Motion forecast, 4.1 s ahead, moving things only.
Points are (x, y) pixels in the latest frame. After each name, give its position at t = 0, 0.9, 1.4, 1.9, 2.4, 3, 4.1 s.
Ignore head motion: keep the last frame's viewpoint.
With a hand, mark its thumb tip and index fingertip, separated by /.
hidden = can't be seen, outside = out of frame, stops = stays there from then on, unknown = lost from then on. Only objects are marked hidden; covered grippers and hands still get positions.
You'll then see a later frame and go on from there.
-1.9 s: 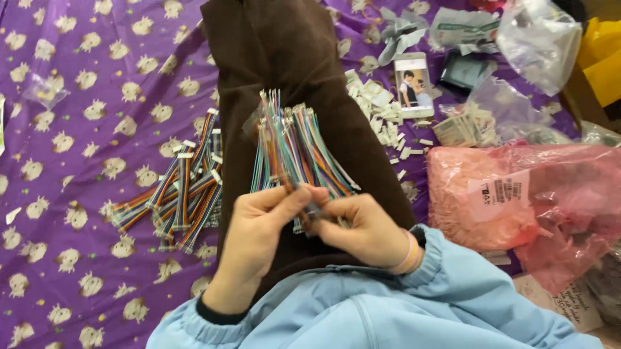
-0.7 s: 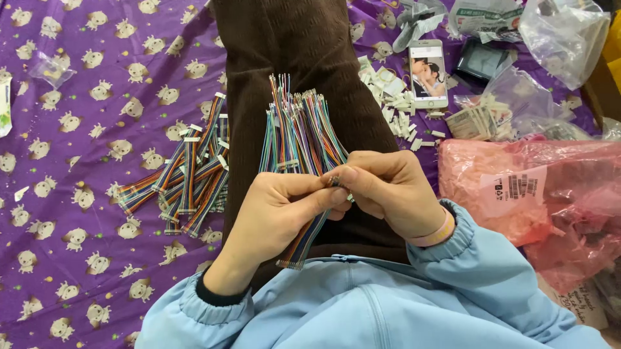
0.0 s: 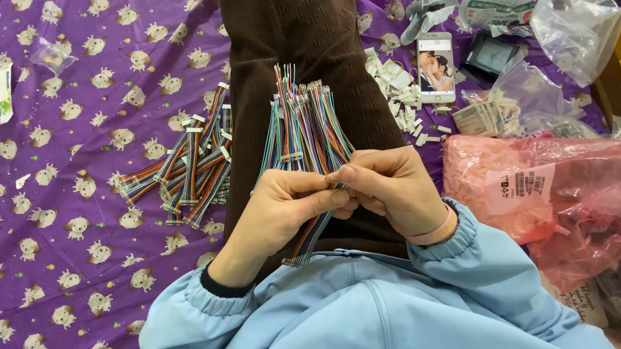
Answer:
rainbow ribbon cable: (316, 221) (310, 225) (316, 220) (277, 211) (286, 228) (281, 229) (276, 219)
handful of white connector housings: hidden hidden hidden (356, 183) (371, 192) (389, 204) (384, 201)
left hand: (343, 199)/(349, 193) (336, 194)/(340, 189) (341, 187)/(347, 187) (308, 174)/(317, 176) (320, 207)/(327, 208) (322, 220)/(327, 224) (319, 209)/(322, 214)
right hand: (345, 170)/(342, 186) (352, 169)/(331, 176) (343, 167)/(334, 165) (355, 168)/(325, 151) (345, 216)/(329, 207) (352, 202)/(343, 197) (350, 199)/(341, 189)

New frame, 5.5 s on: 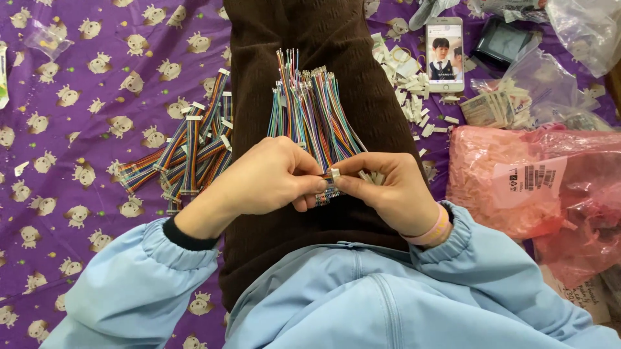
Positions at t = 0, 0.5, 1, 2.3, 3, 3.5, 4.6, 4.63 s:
rainbow ribbon cable: (277, 194) (276, 194) (278, 191) (285, 180) (150, 149) stops
rainbow ribbon cable: hidden hidden hidden hidden hidden (328, 150) (316, 121) (316, 121)
small white connector housing: (335, 176) (339, 176) (339, 169) (336, 166) (181, 126) stops
left hand: (317, 185)/(321, 199) (316, 176)/(322, 184) (317, 180)/(322, 196) (319, 175)/(314, 189) (336, 190)/(328, 160) (317, 162)/(320, 139) (338, 152)/(356, 138) (340, 156)/(356, 140)
right hand: (334, 182)/(332, 172) (343, 182)/(340, 172) (344, 176)/(342, 168) (336, 171)/(334, 165) (348, 174)/(340, 169) (358, 187)/(355, 196) (342, 187)/(357, 213) (342, 188)/(357, 213)

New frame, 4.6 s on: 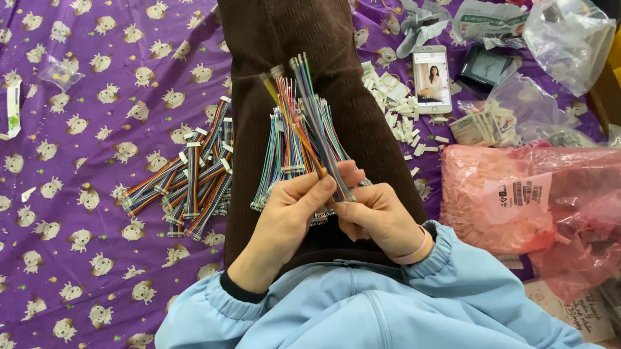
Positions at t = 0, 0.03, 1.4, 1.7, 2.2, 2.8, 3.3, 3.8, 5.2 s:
rainbow ribbon cable: (312, 145) (313, 146) (312, 231) (311, 234) (312, 230) (313, 233) (311, 233) (307, 229) (311, 226)
left hand: (333, 177)/(351, 162) (336, 180)/(351, 164) (341, 201)/(348, 205) (344, 205)/(349, 215) (338, 201)/(343, 203) (341, 209)/(345, 209) (337, 208)/(342, 207) (333, 200)/(339, 197) (340, 197)/(346, 198)
right hand: (338, 208)/(353, 233) (338, 209)/(354, 233) (334, 195)/(328, 183) (341, 188)/(336, 185) (349, 179)/(336, 185) (344, 185)/(341, 190) (341, 182)/(339, 191) (344, 175)/(336, 183) (340, 177)/(325, 176)

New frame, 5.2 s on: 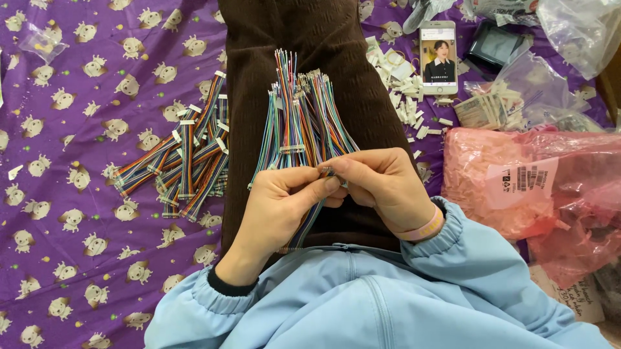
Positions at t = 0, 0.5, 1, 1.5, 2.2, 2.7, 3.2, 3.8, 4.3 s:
rainbow ribbon cable: (310, 213) (310, 219) (309, 199) (286, 181) (289, 212) (293, 223) (285, 220) (280, 205) (277, 204)
handful of white connector housings: hidden hidden (343, 185) (362, 181) (367, 206) (366, 188) (383, 190) (381, 179) (378, 182)
left hand: (341, 183)/(347, 184) (337, 180)/(347, 196) (335, 169)/(346, 177) (311, 163)/(322, 170) (332, 200)/(339, 205) (337, 218)/(346, 223) (327, 209)/(334, 215) (322, 204)/(326, 210) (320, 202)/(323, 210)
right hand: (341, 163)/(326, 162) (325, 179)/(319, 164) (331, 158)/(321, 150) (372, 143)/(339, 132) (340, 184)/(325, 173) (346, 208)/(336, 198) (356, 196)/(348, 186) (348, 195)/(343, 183) (340, 193)/(338, 182)

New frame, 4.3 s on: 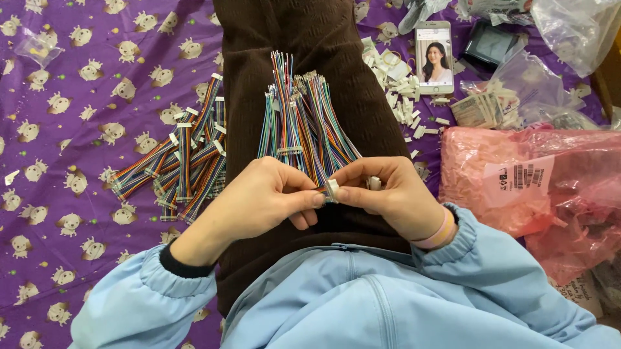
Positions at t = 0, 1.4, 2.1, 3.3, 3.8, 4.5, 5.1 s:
rainbow ribbon cable: (274, 206) (271, 197) (263, 204) (266, 198) (261, 201) (191, 145) (191, 145)
rainbow ribbon cable: (285, 105) (285, 105) (285, 105) (285, 105) (285, 105) (289, 119) (287, 118)
small white connector housing: (333, 189) (331, 184) (323, 185) (324, 174) (320, 174) (212, 115) (212, 115)
handful of white connector housings: (374, 182) (367, 183) (359, 185) (364, 178) (359, 179) (361, 183) (362, 186)
left hand: (316, 203)/(320, 211) (311, 197)/(310, 203) (314, 191)/(307, 199) (314, 181)/(310, 191) (310, 181)/(305, 190) (296, 143)/(291, 128) (326, 175)/(339, 163)
right hand: (336, 194)/(334, 183) (334, 190)/(335, 182) (328, 190)/(326, 184) (335, 175)/(328, 182) (328, 174)/(322, 183) (330, 147)/(308, 157) (328, 189)/(331, 201)

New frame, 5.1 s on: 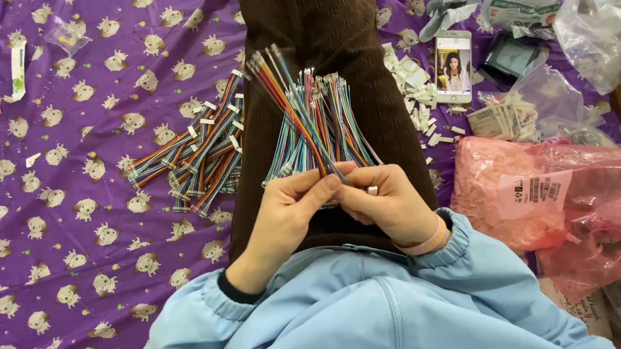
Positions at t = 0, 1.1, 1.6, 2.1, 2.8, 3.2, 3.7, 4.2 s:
rainbow ribbon cable: (303, 121) (323, 198) (331, 213) (330, 215) (329, 217) (330, 213) (328, 212) (331, 194)
handful of white connector housings: (373, 191) (399, 186) (397, 166) (393, 163) (390, 163) (376, 182) (388, 173) (398, 165)
left hand: (338, 178)/(351, 167) (327, 151)/(341, 144) (351, 189)/(357, 193) (351, 193)/(359, 191) (353, 196)/(358, 196) (351, 188)/(358, 192) (350, 188)/(357, 193) (352, 178)/(358, 176)
right hand: (338, 192)/(341, 204) (366, 189)/(352, 187) (360, 162)/(351, 173) (360, 158)/(354, 173) (349, 165)/(345, 173) (347, 164)/(342, 182) (362, 153)/(337, 157) (361, 151)/(351, 156)

